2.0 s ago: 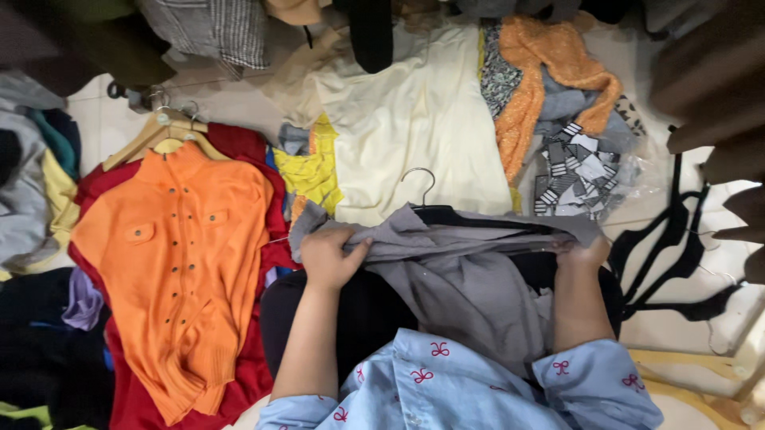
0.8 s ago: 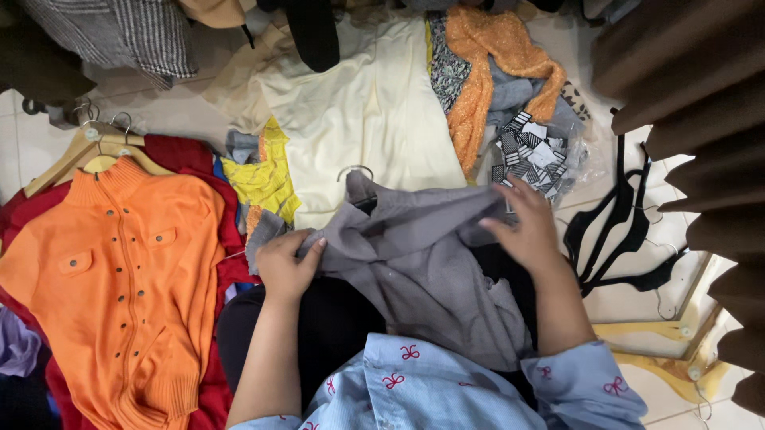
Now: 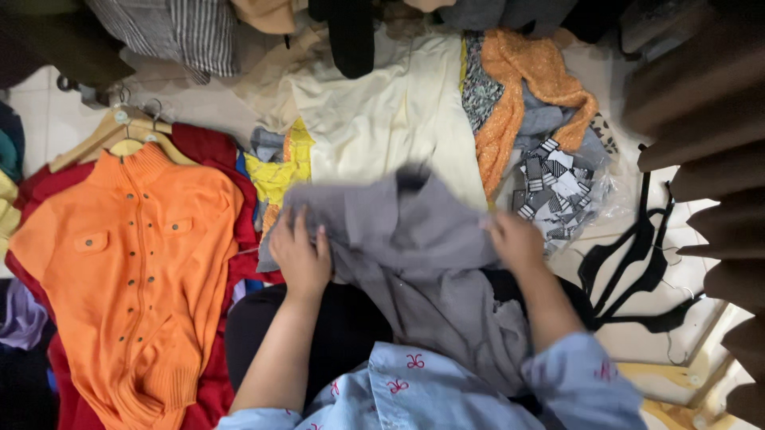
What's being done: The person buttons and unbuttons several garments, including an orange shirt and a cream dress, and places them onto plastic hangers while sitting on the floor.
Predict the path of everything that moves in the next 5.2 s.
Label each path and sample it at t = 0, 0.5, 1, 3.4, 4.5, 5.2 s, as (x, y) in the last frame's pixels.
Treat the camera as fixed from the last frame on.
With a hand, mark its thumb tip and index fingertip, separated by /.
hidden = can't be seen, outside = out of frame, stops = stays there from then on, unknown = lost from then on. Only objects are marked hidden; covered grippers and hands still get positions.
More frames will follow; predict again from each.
gray knit collared top: (412, 257) (414, 223) (413, 225) (133, 250) (182, 260) (127, 238)
black plastic hanger: (412, 182) (425, 130) (431, 132) (7, 67) (129, 134) (129, 134)
cream dress: (388, 113) (388, 113) (388, 113) (388, 113) (388, 113) (388, 134)
left hand: (327, 236)/(311, 217) (353, 260)/(343, 245) (336, 247)/(333, 248) outside (206, 326)/(173, 317) (349, 172)/(302, 166)
right hand: (487, 231)/(493, 228) (492, 245)/(508, 248) (505, 342)/(517, 338) (193, 154)/(219, 155) (265, 177)/(269, 150) (449, 181)/(470, 183)

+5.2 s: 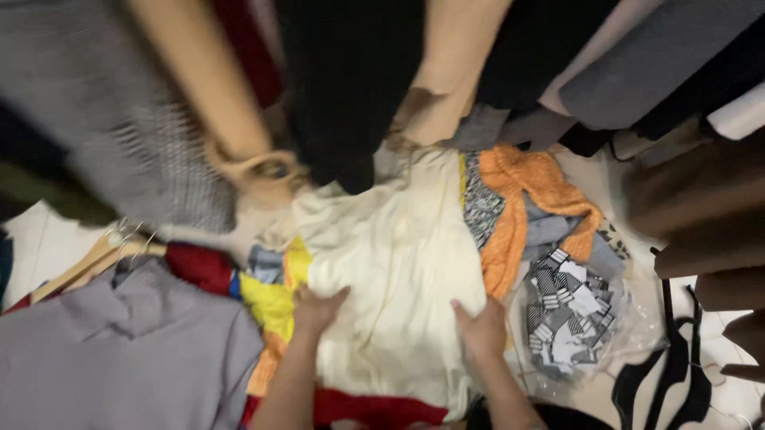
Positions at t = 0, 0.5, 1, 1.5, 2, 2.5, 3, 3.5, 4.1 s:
cream dress: (388, 281) (399, 282) (433, 361) (419, 350) (419, 350) (426, 336) (442, 342) (430, 356) (442, 333)
left hand: (348, 297)/(300, 289) (364, 337)/(340, 341) (362, 424)/(350, 403) outside outside (393, 407)/(381, 402) (391, 393)/(364, 380) (381, 416)/(354, 396) outside/(390, 420)
right hand: (455, 309)/(478, 306) (485, 317)/(484, 326) (573, 404)/(590, 391) outside outside (485, 400)/(491, 398) (514, 411)/(525, 391) outside/(495, 422) outside

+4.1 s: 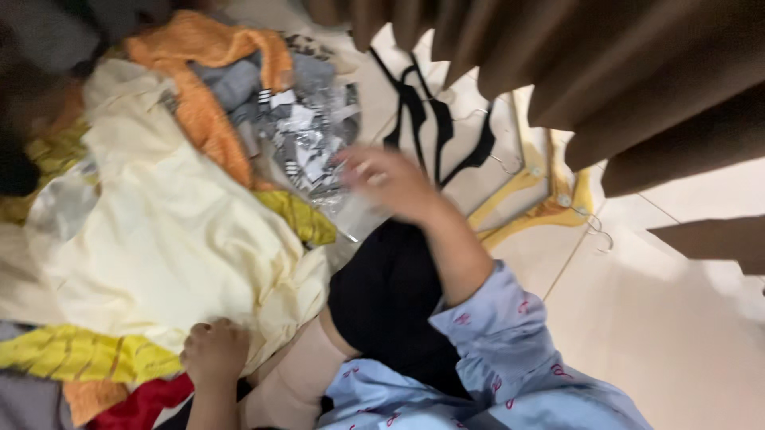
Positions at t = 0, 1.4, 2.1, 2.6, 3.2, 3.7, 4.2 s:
cream dress: (167, 239) (170, 262) (162, 292) (183, 282) (185, 283) (173, 313) (91, 357)
black plastic hanger: (478, 152) (449, 216) (297, 353) (304, 221) (226, 173) (291, 184) (209, 276)
left hand: (236, 336)/(229, 335) (289, 317)/(278, 307) (221, 309)/(228, 304) (198, 304)/(172, 297) (195, 307)/(187, 303) (170, 343)/(142, 328) (197, 335)/(157, 304)
right hand: (351, 192)/(343, 172) (440, 235)/(440, 242) (284, 381)/(265, 403) (292, 240)/(274, 247) (254, 262)/(252, 258) (312, 185)/(307, 181) (252, 245)/(247, 244)

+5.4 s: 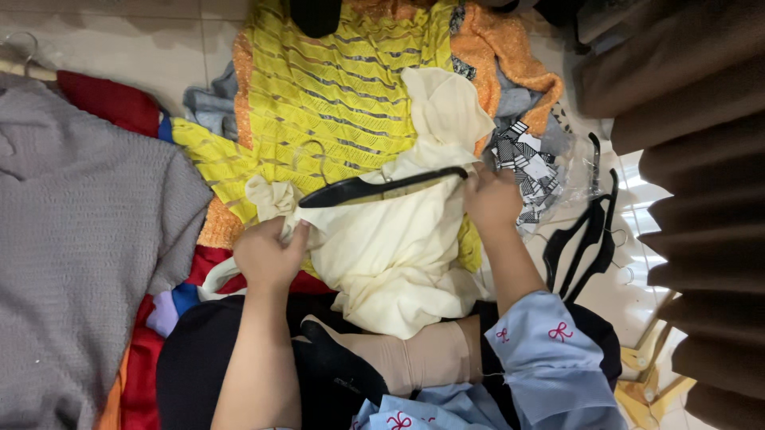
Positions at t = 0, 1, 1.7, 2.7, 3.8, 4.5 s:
cream dress: (388, 239) (392, 249) (392, 266) (383, 191) outside (49, 340)
black plastic hanger: (347, 191) (357, 204) (382, 215) (482, 65) outside outside
left hand: (305, 232)/(291, 245) (317, 233)/(306, 237) (327, 242)/(335, 225) (365, 285)/(358, 270) outside outside
right hand: (475, 185)/(479, 175) (455, 213)/(465, 182) (445, 217)/(440, 217) (590, 178)/(589, 178) (107, 53)/(142, 69) (138, 265)/(128, 224)

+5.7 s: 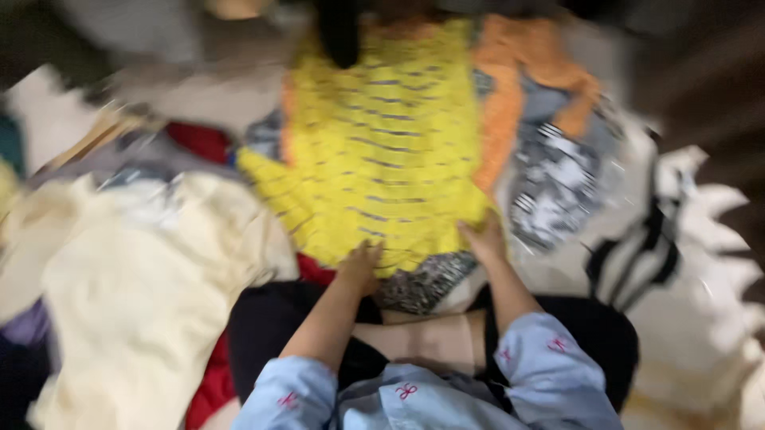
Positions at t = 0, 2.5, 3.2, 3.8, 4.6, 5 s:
cream dress: (143, 287) (143, 287) (143, 287) (161, 304) (169, 316) (165, 341)
yellow striped knit top: (382, 149) (291, 280) (344, 229) (334, 219) stops
left hand: (390, 281)/(383, 245) (220, 299)/(236, 289) (314, 301)/(315, 290) outside outside outside
right hand: (454, 223)/(485, 212) (301, 352)/(304, 334) (359, 283)/(366, 283) (225, 346)/(226, 326) (231, 396)/(214, 395) (219, 420)/(221, 410)

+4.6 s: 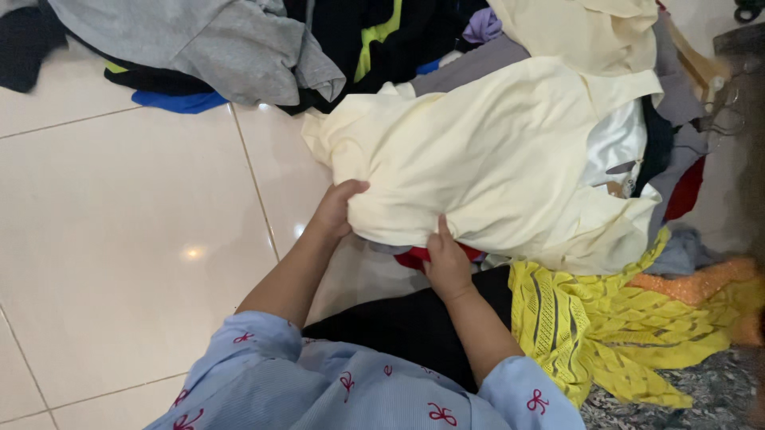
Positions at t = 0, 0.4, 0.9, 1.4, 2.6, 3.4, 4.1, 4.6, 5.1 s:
cream dress: (490, 161) (465, 162) (476, 158) (482, 147) stops
yellow striped knit top: (598, 328) (598, 328) (598, 328) (598, 328) (598, 328) (598, 328) (530, 311) (546, 327) (552, 322)
stack of gray and black shirts on wooden hangers: (203, 42) (203, 42) (203, 42) (203, 42) outside outside outside hidden hidden
left hand: (371, 190)/(369, 176) (324, 183)/(289, 166) (347, 213)/(345, 174) (347, 207)/(345, 171) (343, 215)/(344, 177) (338, 214)/(337, 175) (325, 193)/(321, 164) (563, 367)/(577, 366) (601, 426)/(588, 395)
right hand: (429, 256)/(435, 244) (415, 258)/(417, 250) (439, 230)/(450, 219) (383, 188)/(384, 163) outside (432, 33)/(450, 24) (531, 289)/(541, 277) outside (605, 426)/outside

